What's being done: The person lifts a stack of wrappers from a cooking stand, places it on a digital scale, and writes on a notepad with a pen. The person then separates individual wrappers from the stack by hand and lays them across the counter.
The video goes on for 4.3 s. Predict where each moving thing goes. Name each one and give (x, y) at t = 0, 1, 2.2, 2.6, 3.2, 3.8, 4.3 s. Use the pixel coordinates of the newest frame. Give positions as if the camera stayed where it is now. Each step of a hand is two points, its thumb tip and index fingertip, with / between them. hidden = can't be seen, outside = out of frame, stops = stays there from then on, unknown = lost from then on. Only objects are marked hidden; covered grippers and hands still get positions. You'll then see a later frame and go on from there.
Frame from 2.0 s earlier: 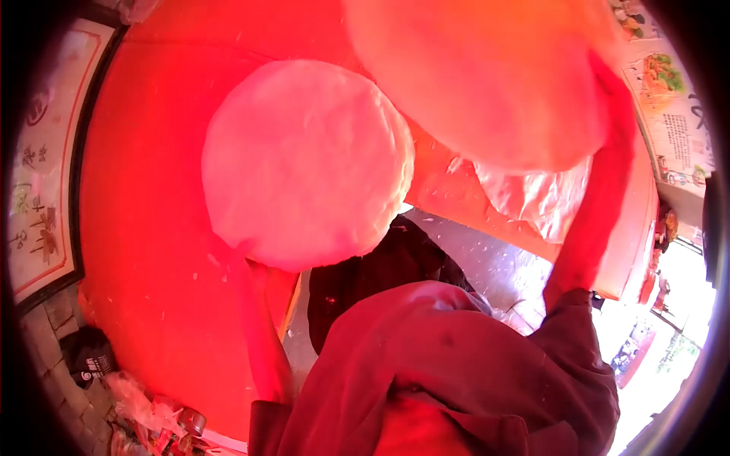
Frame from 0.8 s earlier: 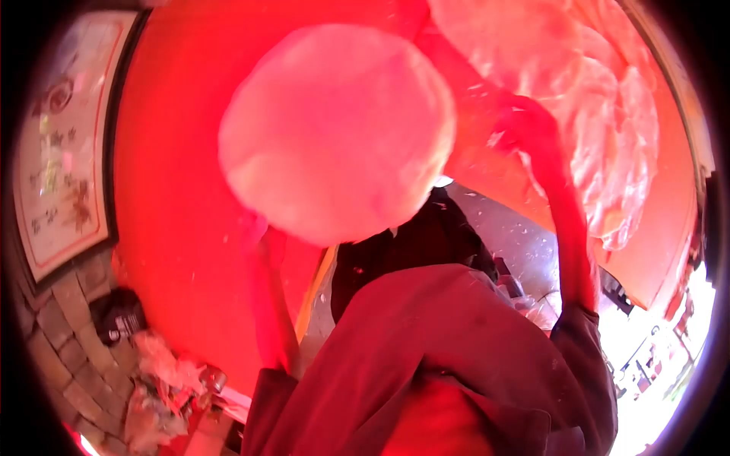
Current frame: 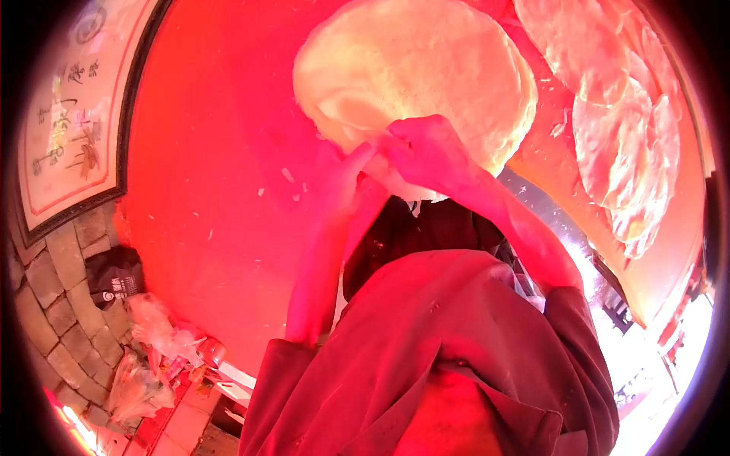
stack of round wrappers: (415, 97) (381, 99) (372, 104) hidden hidden hidden hidden
thin round wrapper: (413, 91) (565, 107) (573, 108) stops
thin round wrapper: hidden (370, 105) (377, 97) (379, 101) (620, 52) outside outside
left hand: (354, 148)/(350, 133) (442, 111)/(439, 100) (331, 153)/(330, 142) unknown
right hand: (396, 142)/(398, 132) (641, 126)/(634, 119) (377, 169)/(372, 126) (369, 137)/(368, 133) unknown

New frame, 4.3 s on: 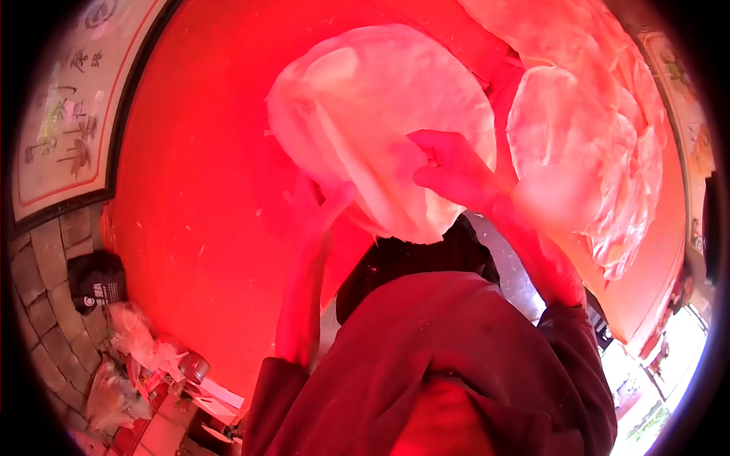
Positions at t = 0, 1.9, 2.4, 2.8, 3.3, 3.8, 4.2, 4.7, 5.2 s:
thin round wrapper: hidden hidden (385, 133) (380, 129) (502, 72) (519, 36) (519, 36) (519, 36) hidden
thin round wrapper: hidden hidden hidden hidden hidden hidden (344, 145) (355, 138) (511, 84)
right hand: (401, 172)/(394, 150) (601, 36)/(599, 27) (377, 209)/(375, 158) (380, 189)/(374, 163) (539, 13)/outside (562, 111)/(548, 102) (359, 212)/(346, 191) (362, 160)/(356, 166) (589, 140)/(584, 138)

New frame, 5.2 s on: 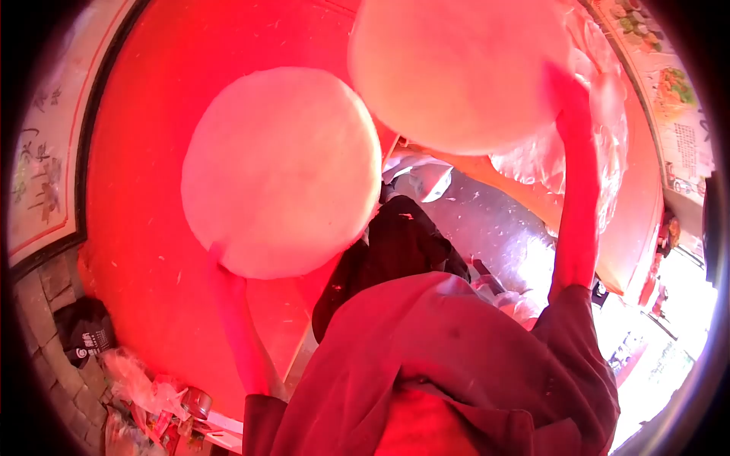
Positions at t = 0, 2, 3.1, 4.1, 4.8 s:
thin round wrapper: (462, 63) (455, 79) stops
thin round wrapper: hidden hidden (249, 181) outside hidden
right hand: (547, 101)/(542, 100) (486, 11)/(483, 14) (282, 223)/(271, 210) outside (498, 95)/(474, 85)

